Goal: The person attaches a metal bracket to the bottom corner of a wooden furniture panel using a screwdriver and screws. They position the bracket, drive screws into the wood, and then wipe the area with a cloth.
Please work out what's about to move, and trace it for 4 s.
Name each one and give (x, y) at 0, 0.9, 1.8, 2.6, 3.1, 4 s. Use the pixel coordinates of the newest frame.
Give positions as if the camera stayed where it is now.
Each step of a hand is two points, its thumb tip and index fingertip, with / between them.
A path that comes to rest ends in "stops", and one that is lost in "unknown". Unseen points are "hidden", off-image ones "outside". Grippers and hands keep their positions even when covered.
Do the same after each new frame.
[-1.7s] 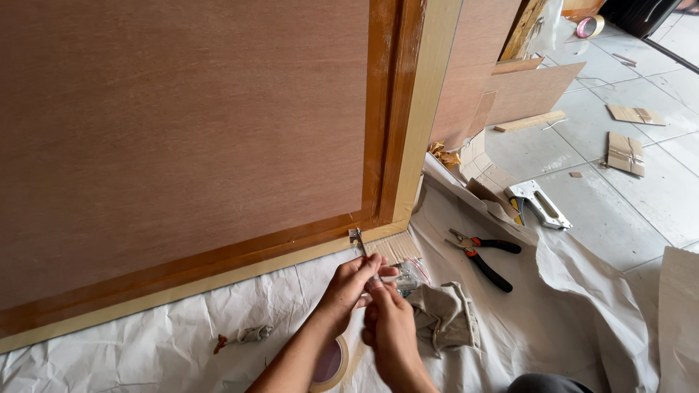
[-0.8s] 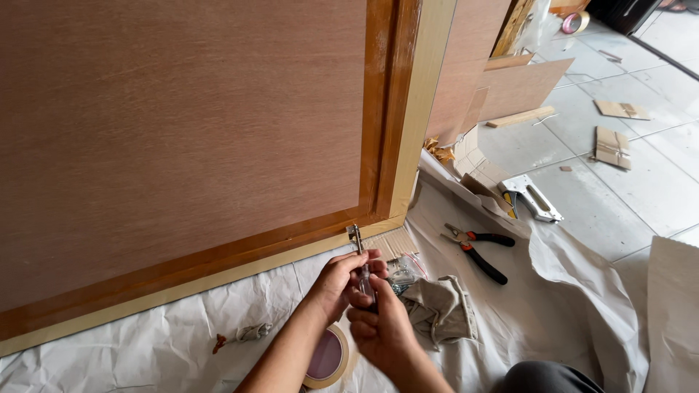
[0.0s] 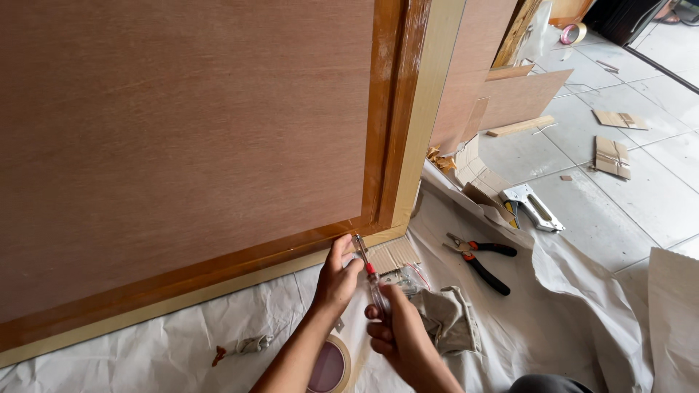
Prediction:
right hand: (381, 290)/(379, 300) (374, 287)/(377, 293) (389, 278)/(393, 288) (380, 281)/(384, 291) (401, 317)/(379, 267) (401, 302)/(386, 274)

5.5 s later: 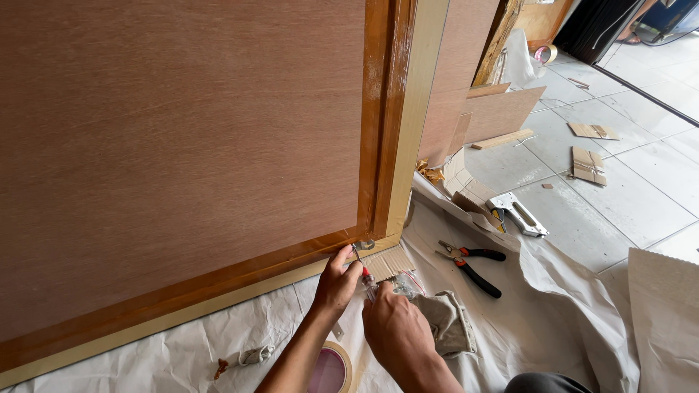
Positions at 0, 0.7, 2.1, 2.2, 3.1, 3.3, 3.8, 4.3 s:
right hand: (374, 305)/(383, 316) (377, 308)/(382, 314) (394, 311)/(392, 297) (379, 304)/(384, 308) (383, 300)/(386, 300) (382, 308)/(387, 298) (381, 307)/(388, 309) (378, 304)/(386, 312)

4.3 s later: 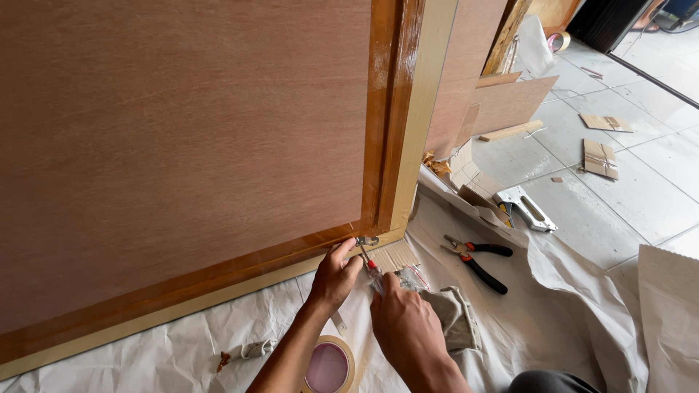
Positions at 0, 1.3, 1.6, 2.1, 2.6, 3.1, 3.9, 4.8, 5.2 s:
left hand: (357, 265)/(357, 245) (357, 264)/(357, 244) (358, 263)/(358, 244) (354, 265)/(355, 245) (354, 264)/(356, 245) (355, 264)/(358, 247) (356, 267)/(357, 245) (355, 268)/(351, 270) (358, 266)/(358, 245)
right hand: (380, 300)/(388, 308) (379, 300)/(388, 306) (374, 297)/(381, 305) (376, 292)/(383, 306) (365, 299)/(371, 300) (378, 300)/(387, 299) (385, 286)/(376, 293) (373, 311)/(388, 299) (381, 304)/(384, 297)

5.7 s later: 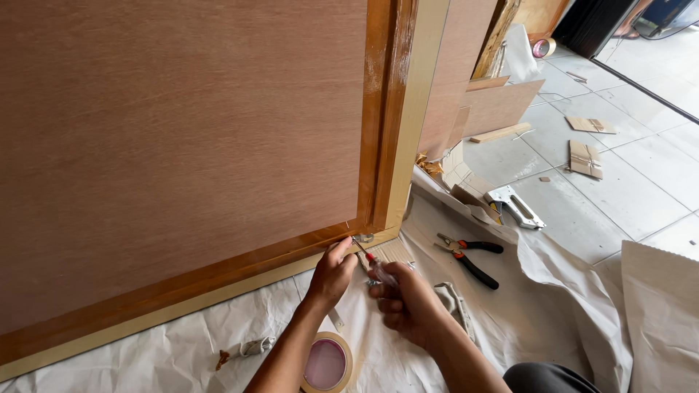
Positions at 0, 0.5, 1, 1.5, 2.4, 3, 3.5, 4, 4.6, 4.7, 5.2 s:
screwdriver with clear and red handle: (374, 262) (363, 268) (371, 265) (362, 265) (366, 264) (370, 266) (371, 265) (373, 286) (368, 269) (367, 269) (370, 284)
grey-beige cloth: (454, 307) (454, 307) (454, 307) (454, 307) (454, 307) (454, 307) (454, 307) (420, 309) (384, 302) (383, 296) (434, 294)
left hand: (353, 263)/(352, 243) (354, 261)/(351, 243) (354, 262)/(352, 241) (355, 264)/(357, 246) (355, 263)/(353, 241) (351, 261)/(357, 263) (358, 262)/(364, 263) (380, 271)/(348, 245) (380, 265)/(349, 244) (381, 265)/(350, 243) (383, 274)/(359, 241)
right hand: (385, 272)/(373, 279) (367, 298)/(372, 305) (382, 273)/(364, 278) (370, 301)/(369, 284) (370, 296)/(374, 285) (385, 283)/(380, 288) (379, 292)/(384, 286) (437, 309)/(451, 316) (380, 295)/(389, 292) (378, 300)/(382, 294) (459, 282)/(444, 288)

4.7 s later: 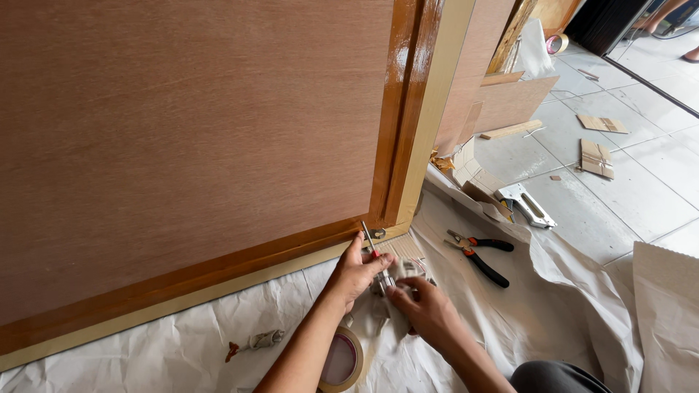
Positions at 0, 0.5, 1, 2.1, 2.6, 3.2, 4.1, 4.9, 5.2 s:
screwdriver with clear and red handle: (379, 265) (382, 281) (386, 278) (384, 263) (385, 262) (375, 261) (377, 263) (373, 252) (371, 252)
grey-beige cloth: (406, 295) (452, 293) (441, 285) (412, 274) (412, 274) (374, 302) (372, 309) (373, 294) (369, 306)
left hand: (394, 262)/(361, 239) (396, 271)/(371, 237) (402, 269)/(369, 236) (372, 263)/(364, 240) (374, 264)/(364, 240) (375, 258)/(385, 255) (376, 258)/(378, 241) (377, 256)/(363, 240) (378, 260)/(368, 243)
right hand: (392, 297)/(395, 291) (473, 281)/(458, 287) (435, 290)/(422, 292) (403, 300)/(399, 282) (401, 298)/(398, 293) (382, 269)/(364, 278) (386, 285)/(374, 290) (384, 297)/(389, 295) (383, 296)/(381, 300)

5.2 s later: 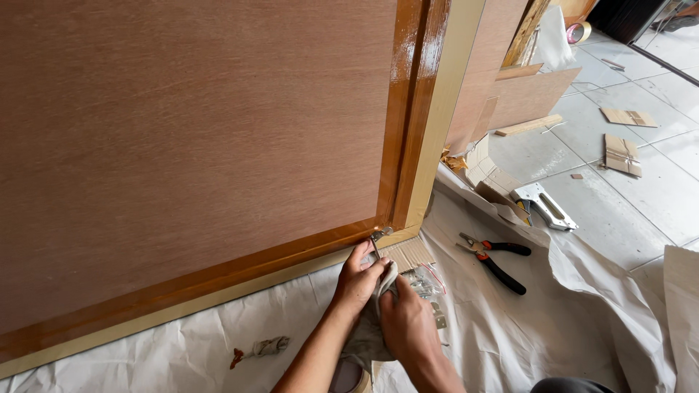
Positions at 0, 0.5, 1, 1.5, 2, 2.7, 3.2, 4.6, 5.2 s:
screwdriver with clear and red handle: (379, 255) (389, 269) (381, 254) (379, 266) (382, 260) (380, 260) (378, 263) (382, 258) (377, 262)
small metal bracket: (382, 234) (385, 235) (384, 236) (378, 242) (379, 244) (369, 242) (369, 242) (378, 240) (371, 241)
grey-beige cloth: (375, 314) (389, 313) (379, 309) (377, 307) (378, 304) (368, 315) (361, 320) (366, 314) (369, 305)
left hand: (387, 264)/(377, 245) (391, 261)/(372, 244) (385, 268)/(370, 243) (383, 264)/(370, 240) (388, 270)/(370, 241) (386, 262)/(397, 257) (377, 263)/(392, 255) (381, 262)/(382, 252) (365, 259)/(379, 248)
right hand: (391, 302)/(389, 306) (390, 284)/(378, 285) (389, 300)/(394, 292) (386, 274)/(370, 275) (390, 312)/(391, 296) (385, 287)/(387, 287) (381, 289)/(375, 294) (393, 288)/(393, 288) (388, 280)/(396, 295)

